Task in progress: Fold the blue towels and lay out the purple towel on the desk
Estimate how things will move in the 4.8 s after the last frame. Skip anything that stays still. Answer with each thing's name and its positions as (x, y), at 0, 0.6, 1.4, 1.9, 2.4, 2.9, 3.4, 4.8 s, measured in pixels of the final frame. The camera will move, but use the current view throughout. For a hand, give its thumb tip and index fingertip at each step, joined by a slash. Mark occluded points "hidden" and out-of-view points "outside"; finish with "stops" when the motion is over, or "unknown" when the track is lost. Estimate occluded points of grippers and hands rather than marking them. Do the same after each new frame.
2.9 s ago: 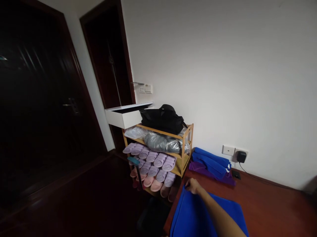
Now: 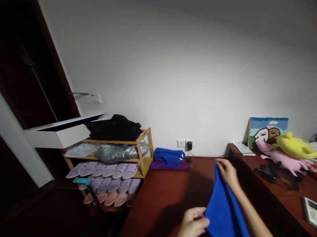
blue towel: (224, 212) (189, 211) (189, 204) stops
left hand: (209, 224)/(205, 212) (164, 232)/(161, 225) (164, 236)/outside (201, 195)/(203, 188) (178, 189)/(176, 181) (166, 189)/(166, 180) (206, 193)/(206, 185) (204, 193)/(203, 184)
right hand: (218, 163)/(215, 162) (207, 217)/(206, 207) (205, 191)/(208, 184) (206, 193)/(209, 185) (206, 193)/(208, 186) (206, 193)/(208, 185) (206, 195)/(208, 187) (206, 192)/(207, 184)

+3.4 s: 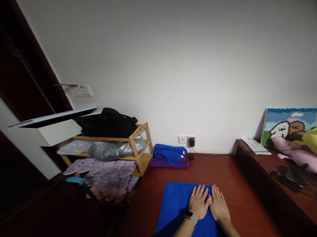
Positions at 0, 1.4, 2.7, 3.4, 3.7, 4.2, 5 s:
left hand: (209, 197)/(209, 187) (207, 197)/(206, 186) (210, 197)/(209, 186) (178, 189)/(174, 180) (178, 189)/(174, 179) (186, 188)/(184, 176) (176, 187)/(174, 179)

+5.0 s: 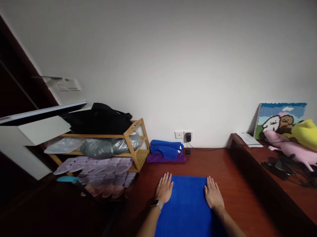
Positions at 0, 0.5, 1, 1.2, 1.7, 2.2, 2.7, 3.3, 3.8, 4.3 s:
left hand: (173, 182)/(171, 174) (177, 179)/(174, 171) (196, 188)/(193, 177) (176, 184)/(172, 175) (178, 195)/(176, 184) (210, 204)/(209, 191) (164, 208)/(162, 195) (174, 204)/(172, 190) (192, 218)/(190, 201) (166, 216)/(164, 200)
right hand: (205, 186)/(208, 178) (205, 186)/(207, 178) (205, 187)/(208, 178) (205, 187)/(207, 178) (207, 193)/(209, 182) (208, 203)/(206, 191) (207, 200)/(210, 189) (210, 212)/(212, 199) (211, 213)/(213, 199) (212, 218)/(214, 203)

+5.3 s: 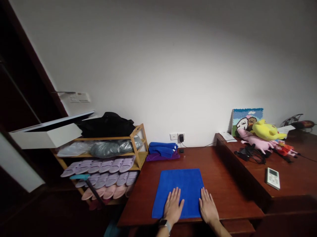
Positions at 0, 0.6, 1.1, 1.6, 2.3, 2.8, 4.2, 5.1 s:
left hand: (183, 200)/(180, 189) (165, 205)/(161, 194) (165, 206)/(162, 193) (178, 191)/(178, 183) (170, 186)/(167, 178) (169, 186)/(167, 179) (168, 177)/(166, 171) (179, 175)/(176, 169)
right hand: (199, 199)/(201, 190) (199, 199)/(202, 190) (196, 188)/(199, 181) (197, 188)/(199, 181) (197, 190)/(199, 182) (194, 178)/(197, 173) (194, 174)/(196, 169) (194, 175)/(196, 169)

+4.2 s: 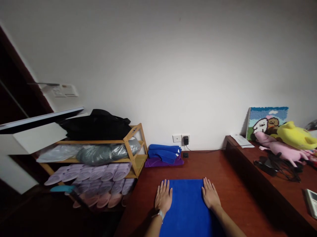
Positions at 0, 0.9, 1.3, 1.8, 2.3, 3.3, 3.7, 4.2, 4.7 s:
left hand: (171, 188)/(169, 180) (184, 187)/(180, 177) (168, 188)/(165, 179) (171, 189)/(171, 179) (183, 203)/(180, 192) (201, 224)/(201, 207) (185, 227)/(181, 209) (166, 232)/(163, 215) (188, 233)/(187, 213)
right hand: (202, 186)/(204, 178) (202, 187)/(204, 178) (202, 186)/(204, 178) (204, 202)/(207, 191) (205, 202)/(207, 192) (208, 224)/(210, 208) (208, 224)/(210, 208) (212, 232)/(213, 214) outside/(211, 221)

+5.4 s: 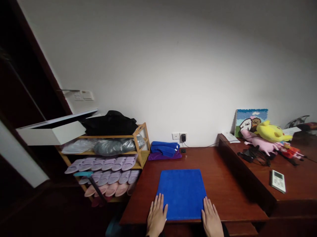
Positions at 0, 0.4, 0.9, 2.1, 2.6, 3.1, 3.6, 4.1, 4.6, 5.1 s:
left hand: (166, 205)/(163, 194) (166, 205)/(163, 194) (168, 203)/(165, 193) (167, 194)/(164, 186) (173, 189)/(169, 182) (184, 183)/(182, 175) (166, 182)/(164, 175) (166, 182)/(164, 175) (194, 177)/(195, 171) (167, 176)/(164, 170)
right hand: (202, 211)/(202, 200) (201, 196)/(203, 188) (199, 194)/(201, 185) (197, 185)/(199, 178) (196, 185)/(199, 178) (197, 185)/(199, 178) (195, 179)/(197, 172) stops

